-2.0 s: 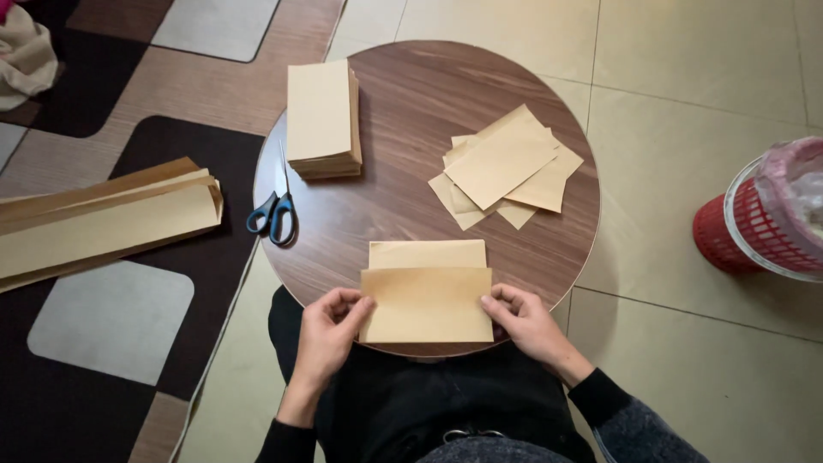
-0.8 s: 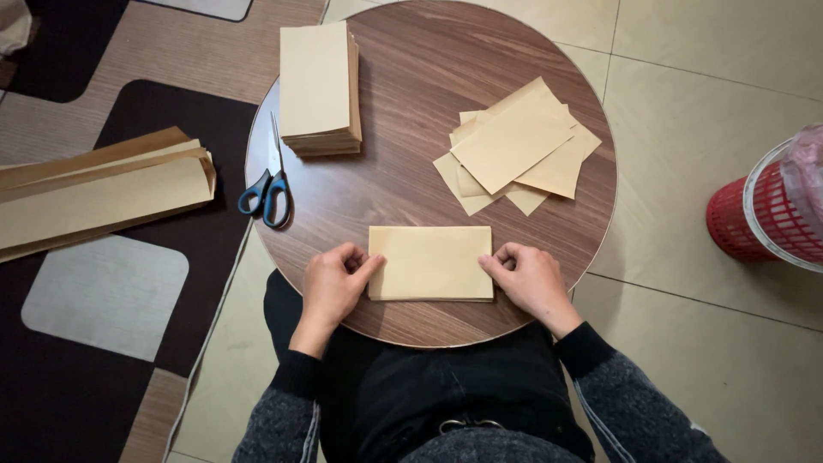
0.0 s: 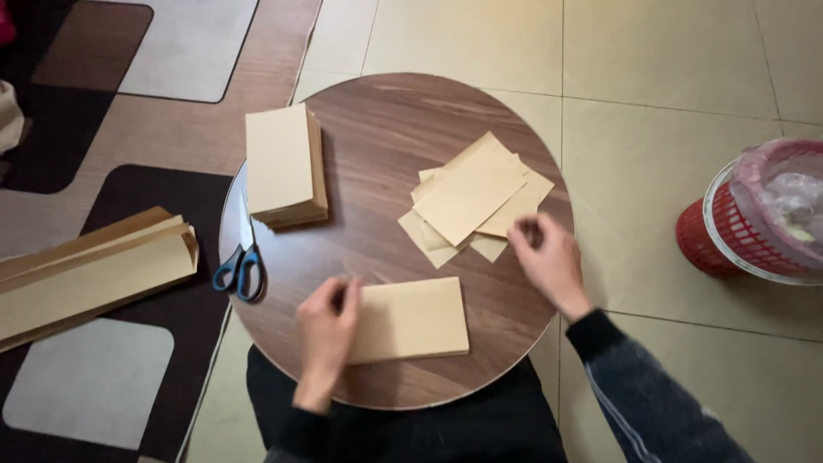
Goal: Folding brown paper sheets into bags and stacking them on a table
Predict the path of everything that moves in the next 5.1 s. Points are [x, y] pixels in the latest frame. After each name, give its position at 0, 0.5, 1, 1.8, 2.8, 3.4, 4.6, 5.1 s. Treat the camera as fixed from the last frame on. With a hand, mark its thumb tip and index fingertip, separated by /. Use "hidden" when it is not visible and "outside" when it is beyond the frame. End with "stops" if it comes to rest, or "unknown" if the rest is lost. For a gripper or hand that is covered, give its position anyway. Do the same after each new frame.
brown paper sheet: [471, 193] [471, 187] [472, 209] [398, 355] [391, 328] [395, 340] stops
brown paper sheet: hidden hidden hidden [476, 213] [476, 213] [475, 211] [436, 287] [404, 362]
left hand: [357, 283]/[357, 294] [455, 246]/[450, 212] [405, 216]/[417, 199] [348, 355]/[346, 359] [354, 328]/[340, 338] [390, 281]/[388, 277] [376, 254]/[378, 248] [356, 347]/[353, 349]
right hand: [510, 233]/[513, 230] [517, 184]/[519, 165] [526, 224]/[546, 156] [457, 336]/[464, 343] [451, 311]/[463, 319] [511, 261]/[514, 231] [491, 258]/[495, 255] [466, 324]/[470, 329]

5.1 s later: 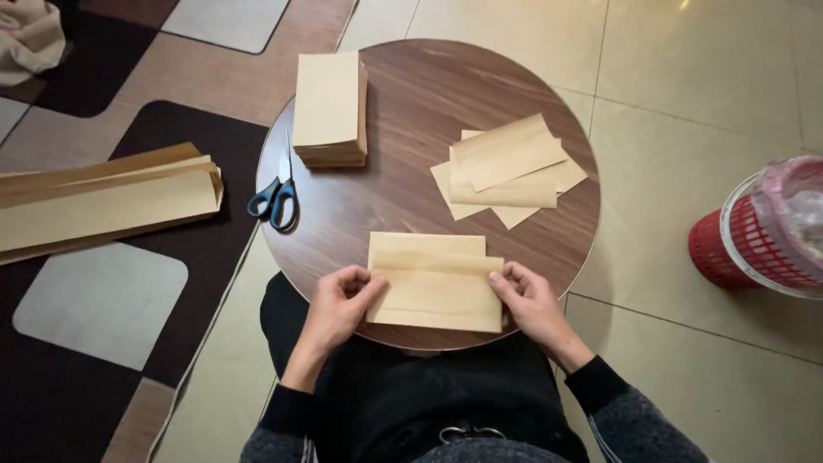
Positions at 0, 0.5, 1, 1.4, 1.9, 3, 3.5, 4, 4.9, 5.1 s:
brown paper sheet: [435, 292] [427, 263] [428, 258] [431, 259] [441, 252] [441, 252] [441, 252] [441, 252] hidden hidden
brown paper sheet: [509, 152] [509, 152] [509, 152] [509, 152] [516, 140] [466, 231] [435, 292] [426, 298] [424, 268] [424, 269]
left hand: [385, 280]/[380, 284] [380, 261]/[366, 271] [385, 260]/[367, 271] [382, 258]/[362, 273] [483, 192]/[479, 170] [389, 225]/[389, 211] [385, 273]/[392, 259] [382, 280]/[369, 285] [386, 252]/[364, 258] [387, 251]/[361, 246]
right hand: [491, 276]/[493, 283] [477, 254]/[485, 266] [474, 254]/[488, 266] [477, 253]/[495, 267] [501, 217]/[511, 189] [515, 217]/[505, 197] [483, 262]/[467, 253] [476, 277]/[485, 286] [469, 247]/[482, 262] [470, 248]/[486, 261]

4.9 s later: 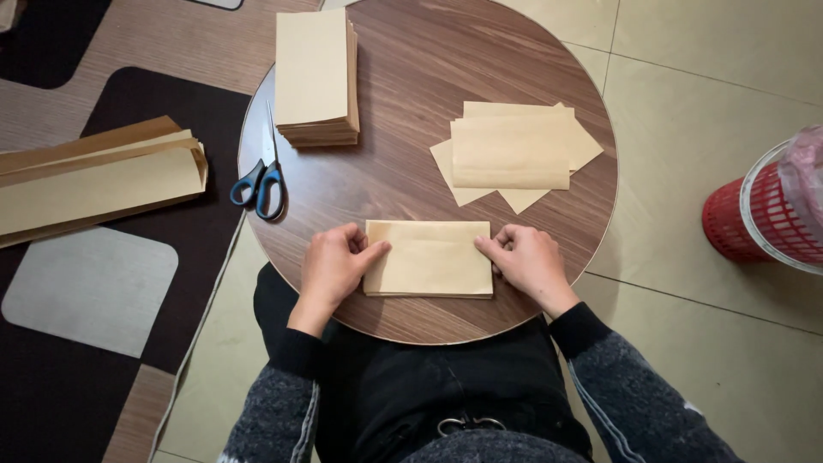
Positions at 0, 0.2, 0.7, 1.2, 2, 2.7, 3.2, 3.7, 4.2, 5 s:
brown paper sheet: [511, 153] [511, 153] [511, 153] [532, 136] [491, 185] [437, 252] [429, 265] [428, 258] [432, 259] [455, 260]
left hand: [388, 247]/[364, 253] [388, 246]/[360, 240] [414, 193]/[396, 184] [485, 156]/[450, 159] [433, 198]/[432, 200] [386, 266]/[390, 256] [380, 269]/[364, 278] [384, 260]/[365, 272] [386, 261]/[363, 268] [477, 171]/[485, 160]
right hand: [478, 239]/[492, 253] [479, 240]/[496, 253] [553, 201]/[558, 194] [528, 199]/[541, 174] [528, 205]/[524, 190] [499, 258]/[492, 255] [485, 272]/[493, 280] [482, 270]/[491, 278] [481, 271]/[497, 283] [516, 216]/[528, 181]

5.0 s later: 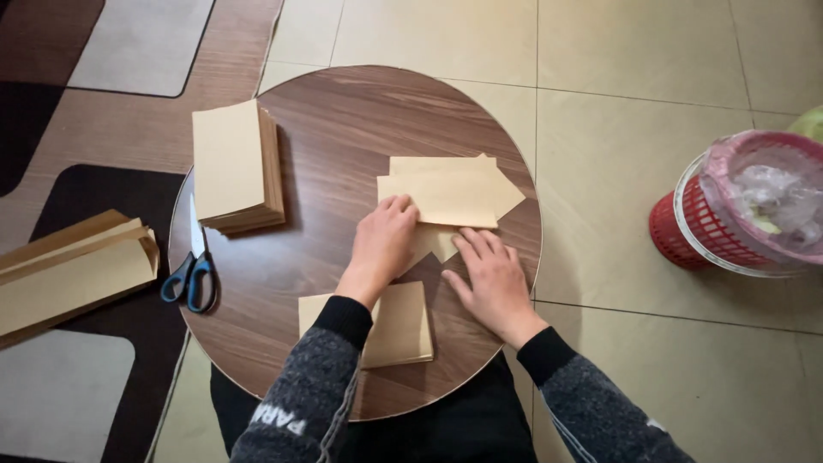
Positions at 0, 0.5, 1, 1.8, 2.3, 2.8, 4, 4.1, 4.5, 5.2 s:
brown paper sheet: [440, 198] [420, 294] [373, 365] [366, 378] [361, 335] [360, 334] [372, 326] stops
brown paper sheet: hidden [434, 208] [434, 208] [434, 208] [434, 208] [434, 208] [437, 208] [436, 207] [432, 228] [370, 364]
left hand: [407, 233]/[414, 221] [367, 289]/[382, 270] [323, 347]/[334, 323] [315, 364]/[312, 364] [315, 326]/[297, 339] [318, 325]/[296, 332] [398, 214]/[379, 191] [391, 214]/[378, 189] [384, 225]/[387, 212] [307, 379]/[301, 392]
right hand: [447, 275]/[454, 239] [462, 258]/[487, 202] [407, 323]/[393, 309] [423, 351]/[427, 351] [413, 315]/[424, 325] [410, 314]/[430, 322] [456, 265]/[464, 237] [457, 263]/[475, 228] [486, 231]/[535, 189] [422, 355]/[428, 361]

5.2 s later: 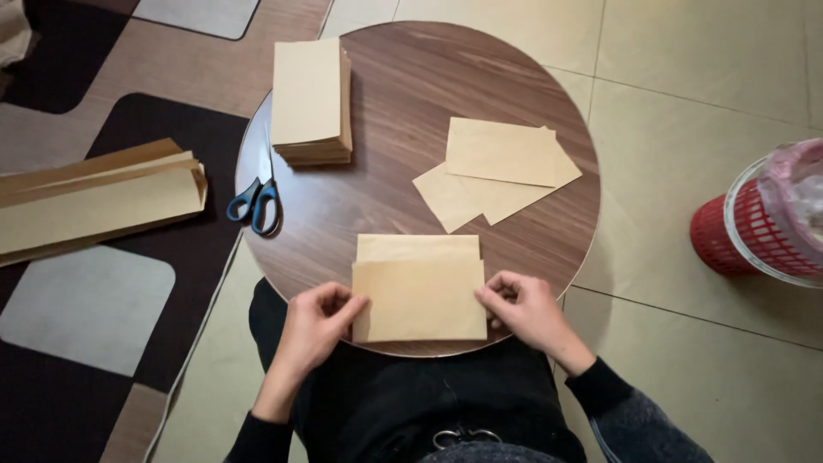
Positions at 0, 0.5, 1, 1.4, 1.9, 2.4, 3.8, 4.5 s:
brown paper sheet: [419, 300] [419, 271] [418, 270] [424, 272] [424, 272] [424, 272] hidden hidden
brown paper sheet: [502, 152] [502, 152] [502, 152] [502, 152] [507, 145] [508, 137] [419, 270] [418, 265]
left hand: [366, 299]/[358, 310] [367, 267]/[352, 278] [372, 265]/[353, 276] [355, 238]/[349, 257] [471, 142]/[453, 106] [460, 137]/[457, 107] [365, 260]/[353, 270] [374, 259]/[353, 270]
right hand: [477, 293]/[481, 300] [475, 261]/[479, 272] [471, 263]/[484, 273] [507, 236]/[514, 241] [495, 230]/[500, 199] [520, 207]/[542, 180] [472, 264]/[481, 275] [468, 262]/[483, 275]

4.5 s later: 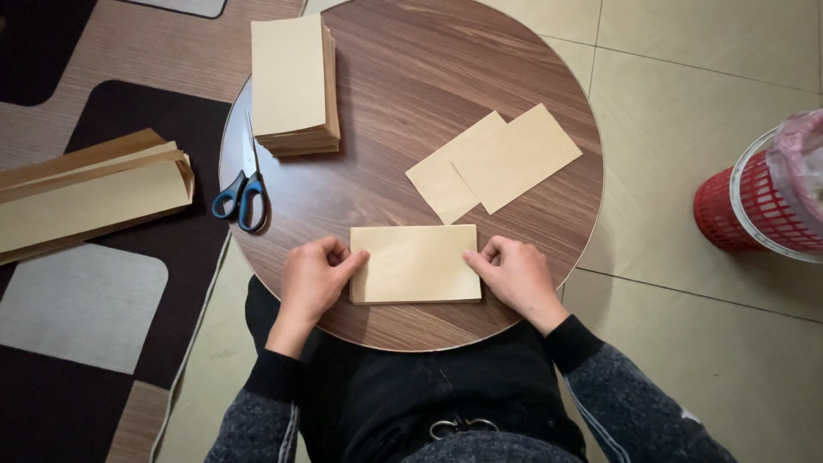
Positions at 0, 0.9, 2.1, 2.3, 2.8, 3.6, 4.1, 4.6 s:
brown paper sheet: [414, 264] [428, 249] [428, 249] hidden hidden hidden hidden hidden
brown paper sheet: [516, 158] [515, 155] [417, 297] [413, 274] [414, 266] [434, 270] stops
brown paper sheet: [451, 175] [451, 175] [451, 175] [451, 175] [451, 175] [451, 175] [481, 153] [464, 238]
left hand: [369, 254]/[349, 265] [450, 194]/[448, 182] [358, 300]/[356, 307] [357, 278]/[349, 286] [361, 271]/[352, 279] [387, 212]/[376, 210] [424, 173]/[412, 157] [402, 216]/[393, 204]
right hand: [467, 253]/[483, 266] [524, 159]/[578, 126] [474, 282]/[482, 293] [469, 263]/[479, 273] [469, 252]/[478, 263] [504, 218]/[508, 213] [485, 214]/[489, 179] [517, 213]/[522, 214]

